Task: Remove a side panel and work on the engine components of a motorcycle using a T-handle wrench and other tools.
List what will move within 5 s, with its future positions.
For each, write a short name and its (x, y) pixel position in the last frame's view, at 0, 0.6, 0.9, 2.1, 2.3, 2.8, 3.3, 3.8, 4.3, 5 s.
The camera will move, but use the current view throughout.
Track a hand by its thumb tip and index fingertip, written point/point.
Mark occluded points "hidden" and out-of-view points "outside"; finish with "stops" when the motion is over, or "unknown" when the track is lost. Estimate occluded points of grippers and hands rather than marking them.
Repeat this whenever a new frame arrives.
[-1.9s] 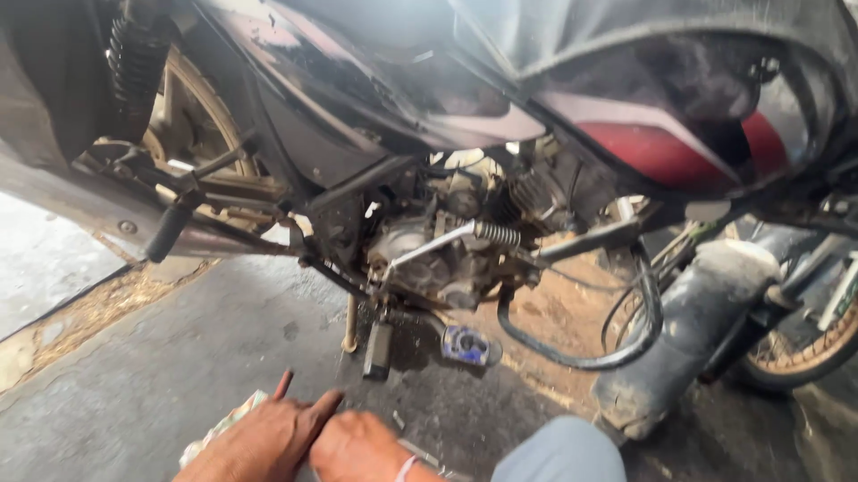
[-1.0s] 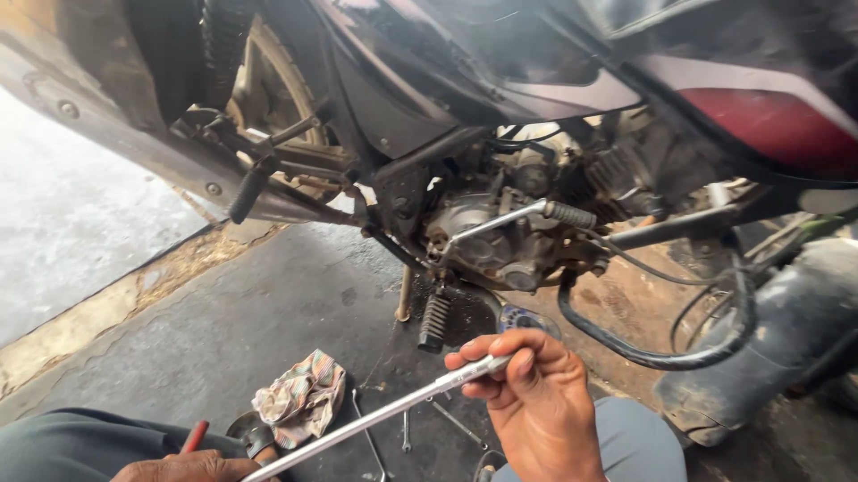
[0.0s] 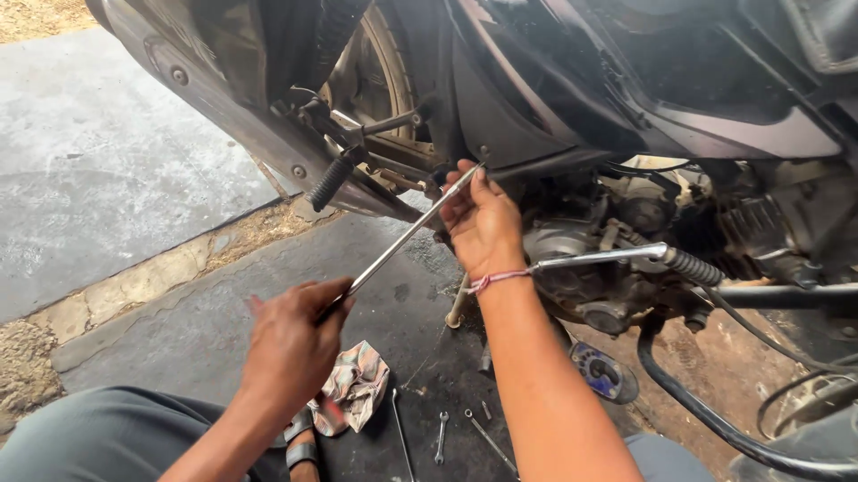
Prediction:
red T-handle wrench: (375, 266) (388, 250) (388, 247) (402, 237) (396, 244) (408, 260) (410, 237) (412, 244) (400, 251) (407, 248)
left hand: (344, 304)/(347, 289) (367, 282)/(368, 263) (363, 284)/(367, 258) (368, 293)/(384, 245) (364, 291)/(377, 252) (384, 290)/(390, 290) (382, 278)/(381, 257) (361, 274)/(381, 275) (258, 239)/(289, 236) (346, 322)/(369, 282)
right hand: (475, 173)/(461, 166) (472, 164)/(463, 156) (475, 162)/(465, 153) (345, 357)/(339, 355) (352, 369)/(352, 380) (339, 371)/(345, 364) (379, 375)/(361, 352) (268, 312)/(290, 302) (346, 324)/(346, 332) (340, 334)/(336, 324)

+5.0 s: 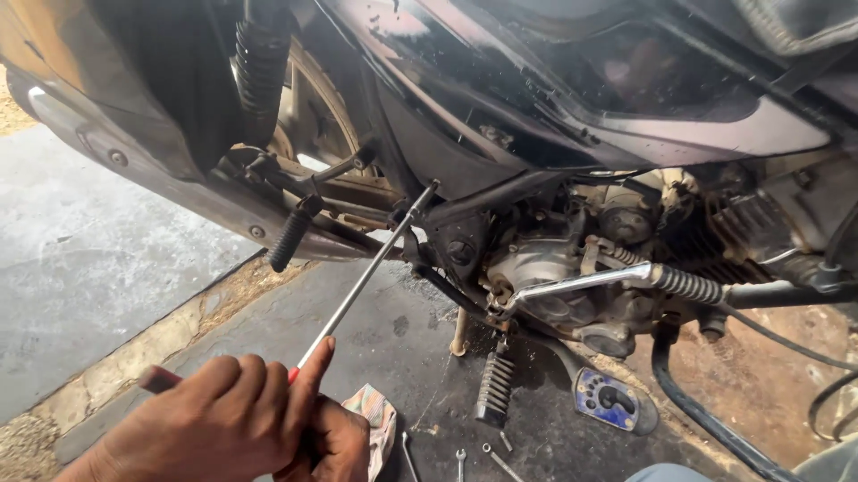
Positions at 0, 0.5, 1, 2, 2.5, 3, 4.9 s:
red T-handle wrench: (351, 297) (343, 292) (347, 307) (376, 296) (385, 307) hidden (347, 336)
black motorcycle side panel: (536, 96) (536, 96) (536, 96) (501, 99) (491, 101) (493, 96) (550, 124)
left hand: (288, 394)/(309, 344) (273, 389)/(301, 336) (333, 405)/(315, 328) (625, 169)/(666, 130) (438, 337)/(468, 347) unknown
right hand: (279, 411)/(280, 397) (268, 422)/(276, 424) (386, 368)/(381, 351) (632, 138)/(653, 121) (623, 185)/(583, 143) (606, 146)/(646, 132) (350, 326)/(333, 320)

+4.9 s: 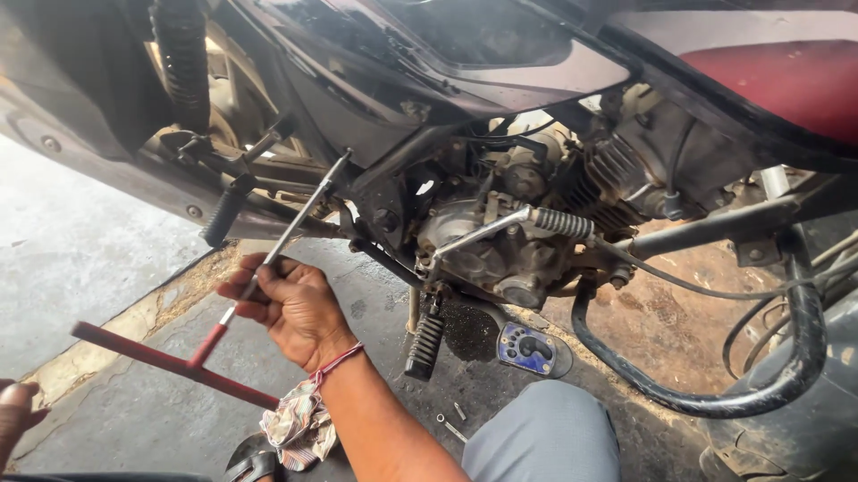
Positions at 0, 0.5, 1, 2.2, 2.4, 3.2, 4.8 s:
red T-handle wrench: (257, 277) (264, 297) (255, 295) (262, 291) (270, 295) (285, 289) (297, 293)
right hand: (259, 267)/(243, 263) (264, 266)/(258, 274) (279, 252)/(262, 257) (300, 238)/(286, 234) (299, 241)/(291, 240) (313, 216)/(309, 225) (323, 208)/(314, 216)

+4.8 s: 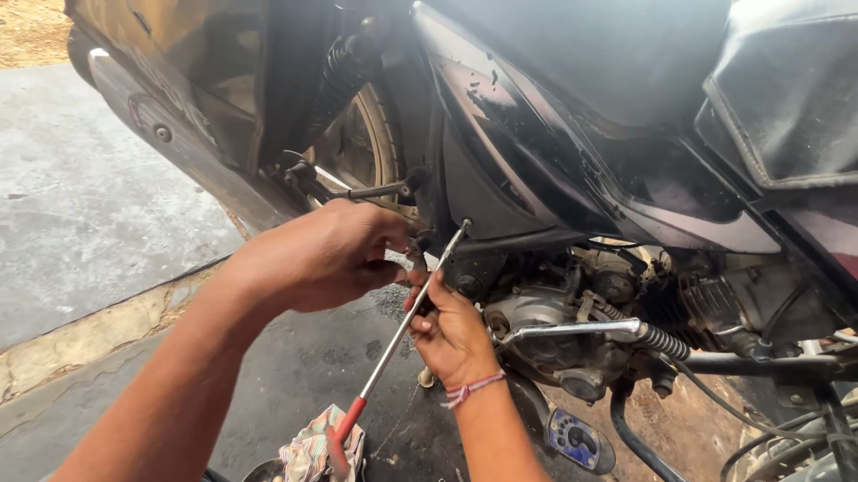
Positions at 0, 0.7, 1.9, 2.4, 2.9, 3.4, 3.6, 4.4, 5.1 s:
red T-handle wrench: (390, 351) (438, 279) hidden hidden hidden hidden hidden hidden hidden
black motorcycle side panel: (556, 167) (556, 167) (556, 167) (513, 149) (524, 156) (530, 155) (523, 154) (519, 157) (523, 170)
left hand: (406, 279)/(393, 258) (430, 264)/(429, 240) unknown
right hand: (435, 272)/(421, 277) (422, 302)/(430, 297) unknown

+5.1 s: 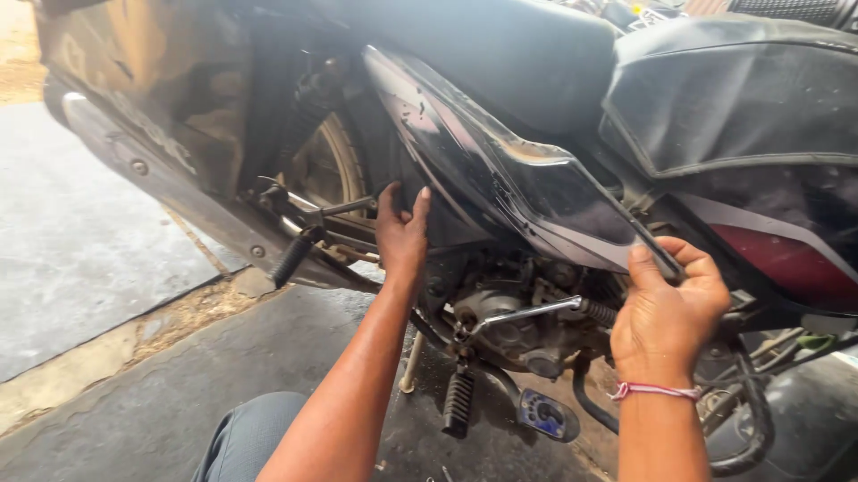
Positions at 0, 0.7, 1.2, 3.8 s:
black motorcycle side panel: (489, 181) (339, 324) (216, 390) (282, 359)
striped cloth rag: hidden (305, 468) (305, 468) (558, 430)
left hand: (423, 190)/(398, 185) (271, 202)/(245, 220) (122, 267)/(112, 249) (338, 414)/(358, 312)
right hand: (636, 244)/(661, 241) (487, 400)/(476, 394) (307, 398)/(304, 396) (591, 432)/(569, 410)

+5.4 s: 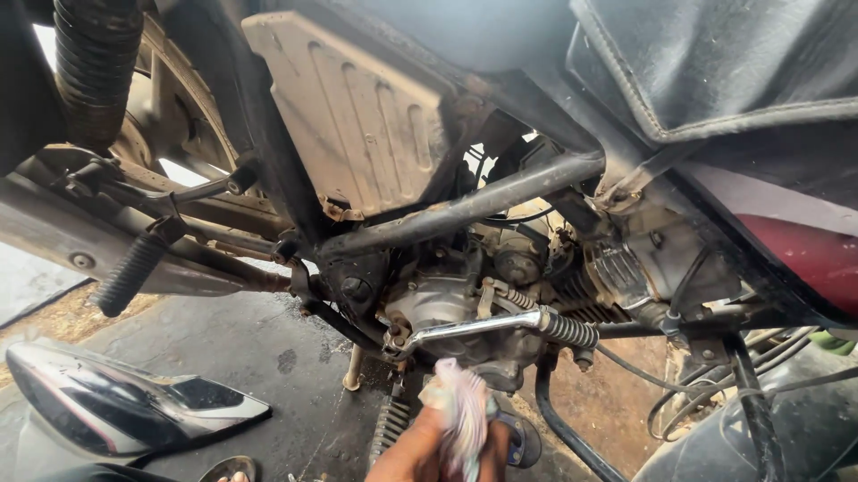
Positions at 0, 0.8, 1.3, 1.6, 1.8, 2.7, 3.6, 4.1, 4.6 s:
steel ring spanner: hidden hidden hidden outside outside hidden hidden (477, 403) (551, 264)

